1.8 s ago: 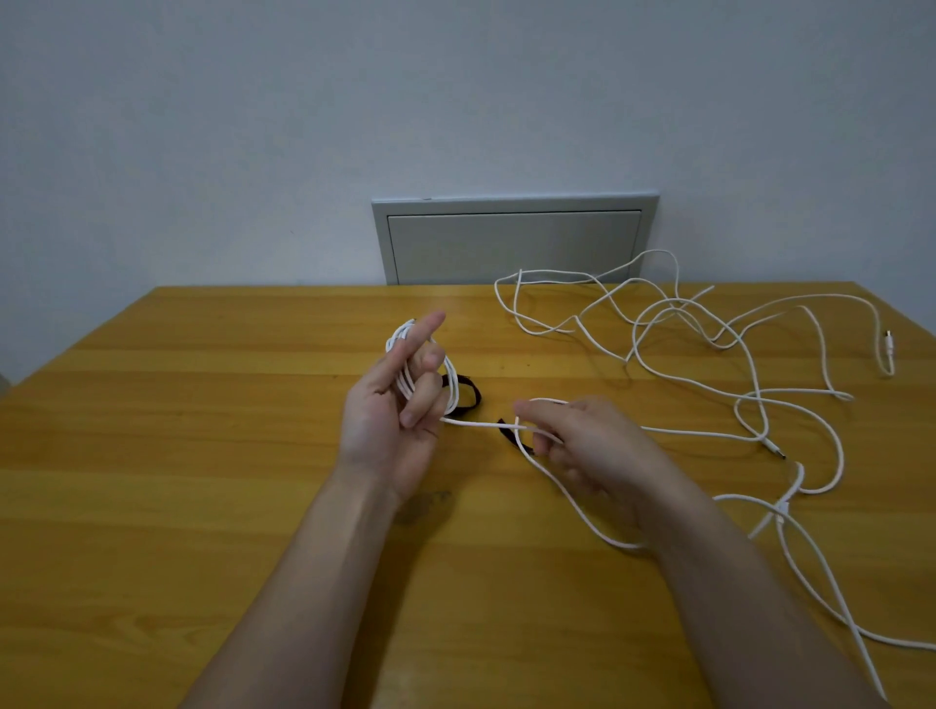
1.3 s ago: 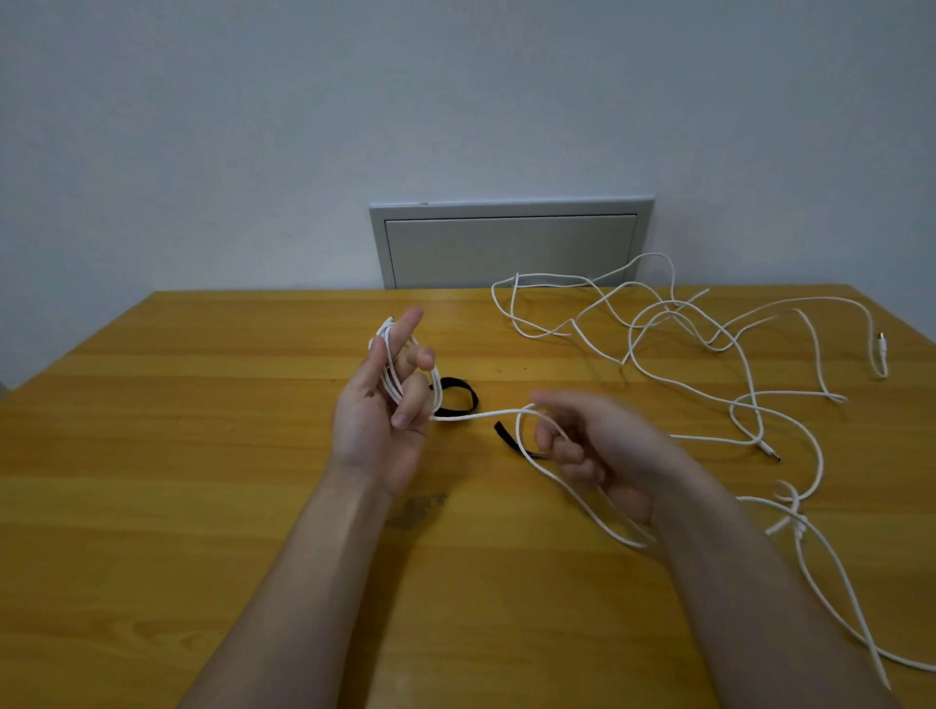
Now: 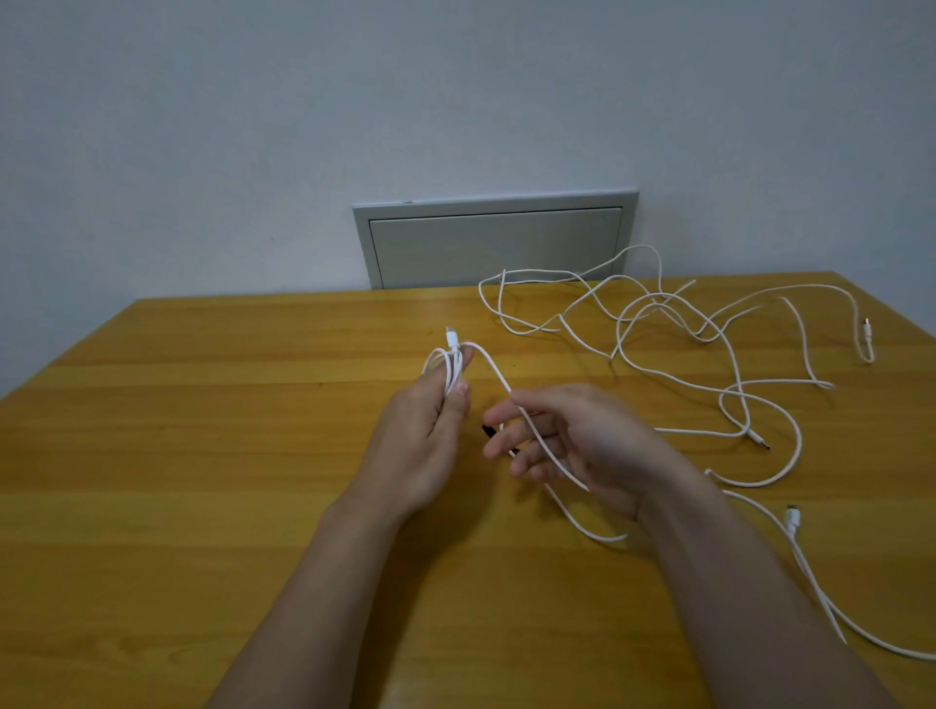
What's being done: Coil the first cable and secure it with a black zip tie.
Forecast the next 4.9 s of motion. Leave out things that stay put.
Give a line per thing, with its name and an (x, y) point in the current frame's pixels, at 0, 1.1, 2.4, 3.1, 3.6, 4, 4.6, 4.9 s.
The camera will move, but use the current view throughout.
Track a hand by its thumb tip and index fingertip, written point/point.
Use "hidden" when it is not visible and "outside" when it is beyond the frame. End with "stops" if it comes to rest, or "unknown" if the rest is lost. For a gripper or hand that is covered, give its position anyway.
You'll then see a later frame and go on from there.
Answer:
white charging cable: (453, 365) (414, 372) (482, 406) (470, 403) (475, 417) (473, 394) (448, 378) (414, 366)
left hand: (461, 382)/(475, 349) (377, 341)/(403, 315) (450, 355)/(407, 423) (416, 345)/(400, 401) (428, 352)/(418, 409) (475, 380)/(479, 443) (480, 372)/(487, 387) (437, 365)/(451, 335)
right hand: (506, 392)/(483, 420) (454, 436)/(462, 459) (475, 423)/(537, 413) (497, 376)/(522, 407) (518, 386)/(530, 419) (523, 402)/(500, 417) (479, 426)/(442, 390) (450, 464)/(421, 380)

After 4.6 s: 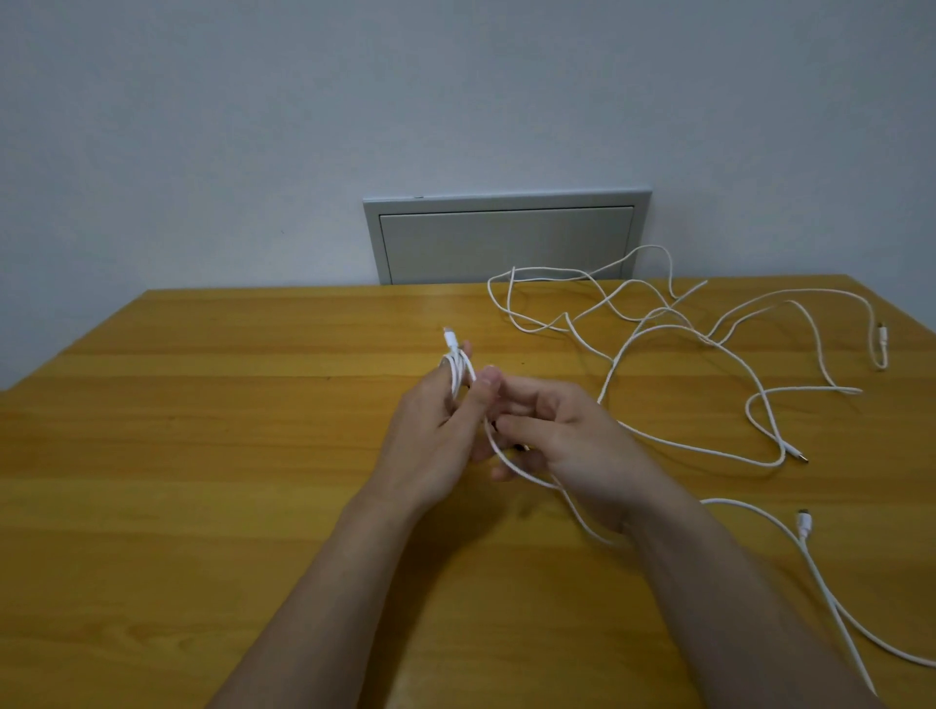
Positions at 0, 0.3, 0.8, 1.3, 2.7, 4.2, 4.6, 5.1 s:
white charging cable: (459, 374) (425, 362) (448, 364) (437, 371) (472, 383) (445, 369) (455, 402) (492, 404)
left hand: (492, 368)/(498, 383) (449, 360)/(462, 331) (428, 374)/(466, 324) (417, 354)/(458, 318) (509, 398)/(511, 414) (419, 347)/(454, 311) (451, 361)/(502, 353) (509, 416)/(506, 454)
right hand: (490, 423)/(453, 386) (460, 460)/(432, 375) (458, 436)/(502, 463) (481, 420)/(513, 435) (520, 394)/(510, 420) (477, 432)/(524, 464) (493, 424)/(570, 443) (530, 396)/(507, 413)

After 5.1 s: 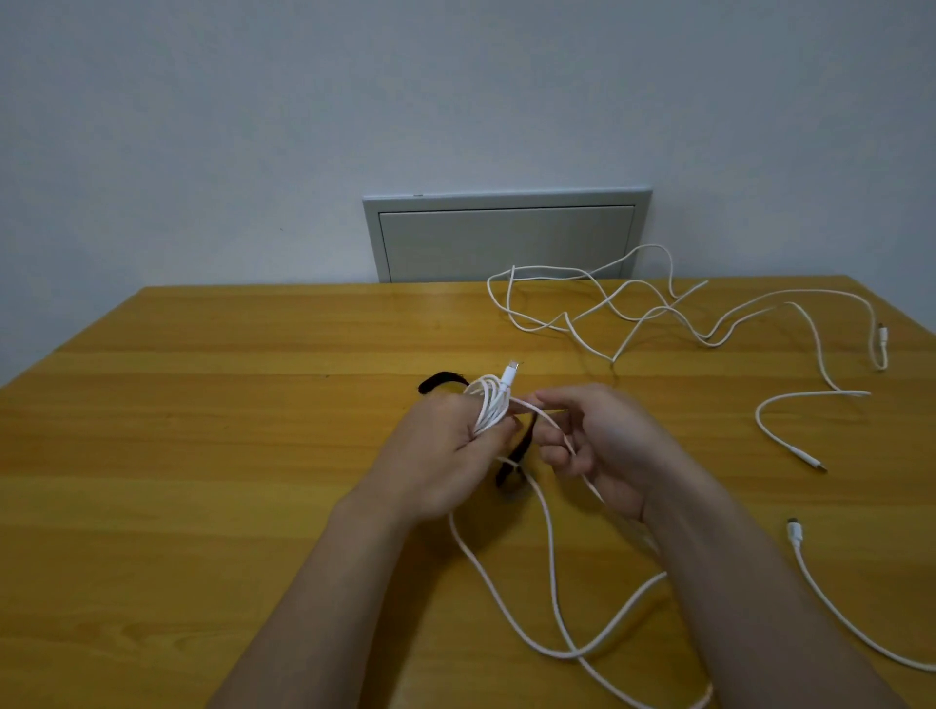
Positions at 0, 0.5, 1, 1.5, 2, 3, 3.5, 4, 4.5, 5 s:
white charging cable: (491, 403) (420, 361) (421, 369) (446, 378) (447, 368) (439, 358) (417, 366) (437, 380) (446, 387) (484, 424)
left hand: (509, 415)/(505, 454) (465, 337)/(454, 309) (409, 363)/(444, 307) (424, 344)/(473, 318) (453, 396)/(508, 401) (481, 359)/(497, 316) (446, 377)/(463, 307) (420, 353)/(468, 330) (437, 366)/(505, 337) (492, 415)/(556, 425)
right hand: (530, 395)/(506, 412) (489, 404)/(467, 421) (464, 416)/(491, 469) (474, 416)/(540, 441) (542, 388)/(530, 358) (472, 399)/(464, 416) (456, 463)/(446, 458) (455, 438)/(495, 462) (527, 375)/(556, 376) (536, 366)/(546, 352)

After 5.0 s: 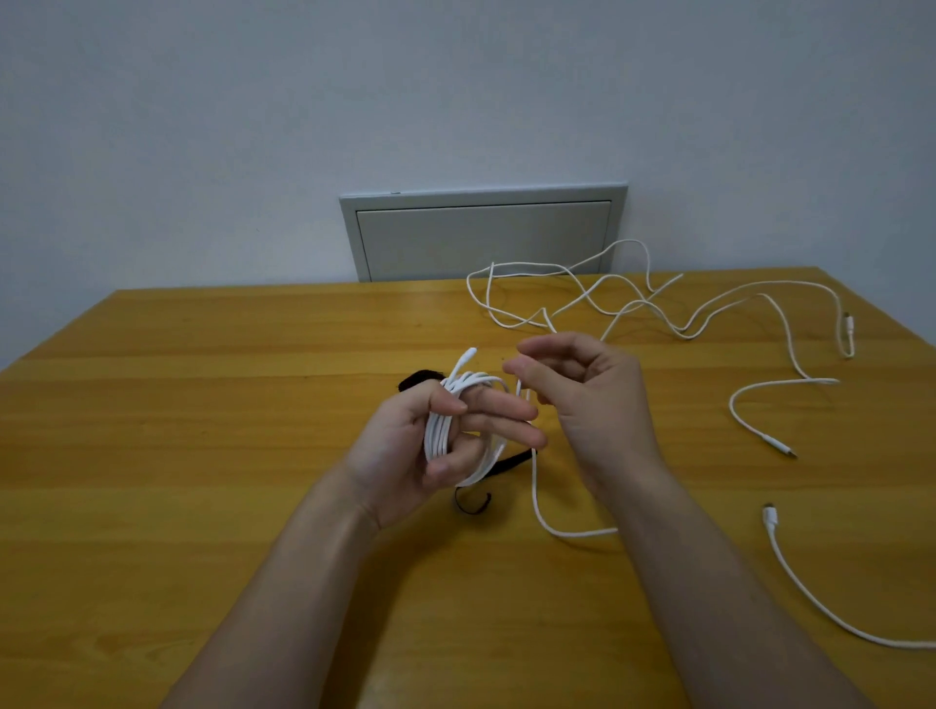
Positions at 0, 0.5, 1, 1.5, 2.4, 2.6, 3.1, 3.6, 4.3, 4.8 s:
white charging cable: (461, 421) (454, 378) (403, 360) (385, 358) (471, 396) (471, 395) (479, 400) (479, 411) (413, 363) (406, 366)
left hand: (467, 411)/(531, 420) (479, 401)/(505, 371) (451, 345)/(398, 299) (424, 388)/(436, 308) (466, 370)/(482, 377) (474, 364)/(483, 389) (471, 352)/(485, 407) (467, 350)/(453, 414) (356, 321)/(366, 373) (346, 321)/(353, 375)
right hand: (512, 362)/(521, 348) (522, 349)/(522, 318) (453, 391)/(433, 405) (503, 359)/(482, 365) (473, 360)/(454, 389) (491, 343)/(463, 379) (505, 337)/(487, 407) (516, 329)/(524, 400) (461, 414)/(489, 456) (483, 404)/(515, 419)

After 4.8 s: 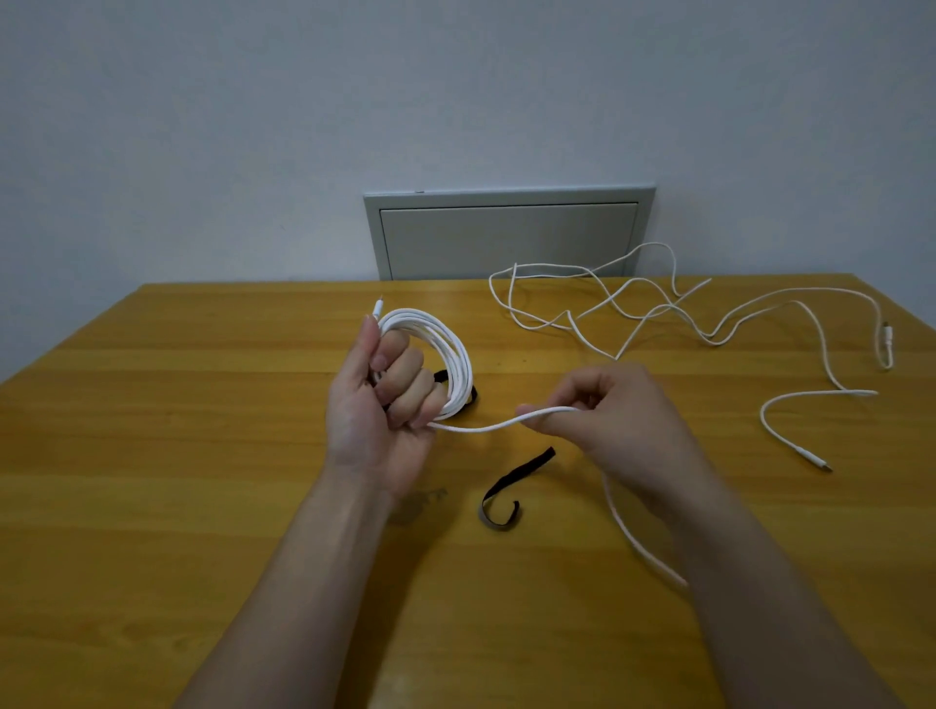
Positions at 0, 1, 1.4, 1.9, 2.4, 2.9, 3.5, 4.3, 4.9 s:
white charging cable: (433, 365) (488, 393) (486, 392) (485, 390) (482, 398) (489, 406) (475, 398) (442, 370) (499, 413)
left hand: (374, 319)/(381, 373) (471, 359)/(443, 410) (482, 369)/(443, 412) (530, 385)/(509, 427) (494, 408)/(500, 417) (493, 424)/(503, 417) (479, 388)/(475, 403) (452, 346)/(463, 341) (492, 379)/(481, 411)
right hand: (510, 406)/(542, 423) (561, 378)/(562, 380) (554, 397)/(535, 335) (480, 444)/(491, 328) (480, 419)/(520, 338) (514, 368)/(511, 334) (469, 437)/(475, 332) (493, 440)/(493, 446) (532, 381)/(555, 366)

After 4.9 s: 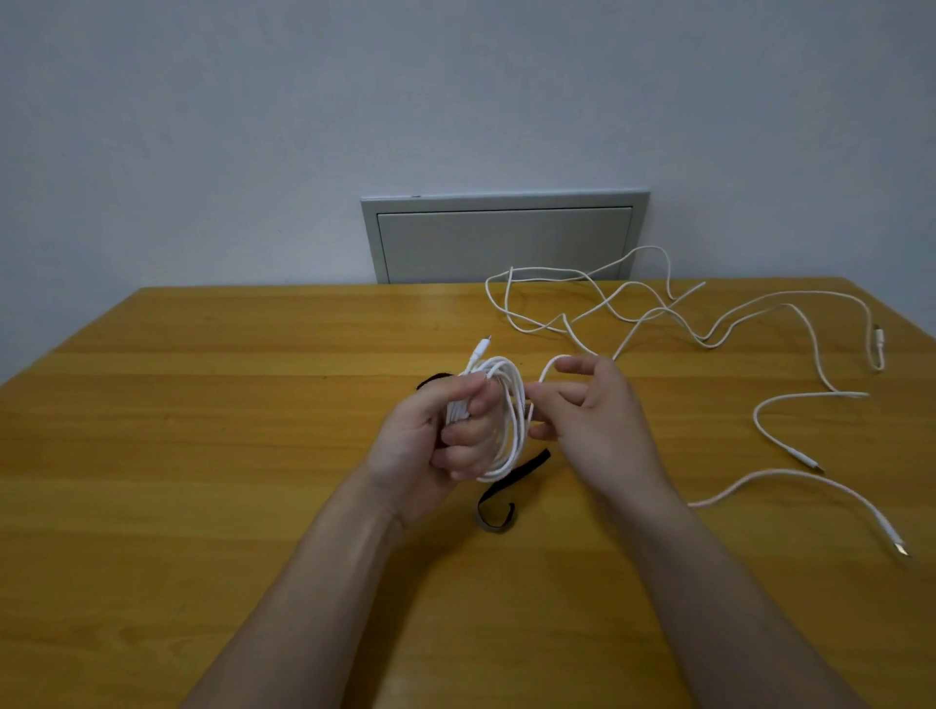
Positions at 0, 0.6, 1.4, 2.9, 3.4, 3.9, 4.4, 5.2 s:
white charging cable: (494, 415) (500, 420) (512, 436) (530, 422) (551, 398) (542, 407) (530, 420) (520, 430)
left hand: (487, 382)/(476, 414) (525, 394)/(535, 436) (519, 379)/(507, 437) (535, 395)/(518, 352) (501, 402)/(507, 411) (451, 375)/(400, 366) (445, 359)/(425, 353) (498, 398)/(501, 407)
right hand: (527, 384)/(550, 369) (536, 363)/(507, 363) (525, 366)/(505, 335) (564, 339)/(537, 357) (605, 317)/(582, 333) (584, 327)/(564, 340) (571, 337)/(548, 357) (564, 340)/(544, 362)

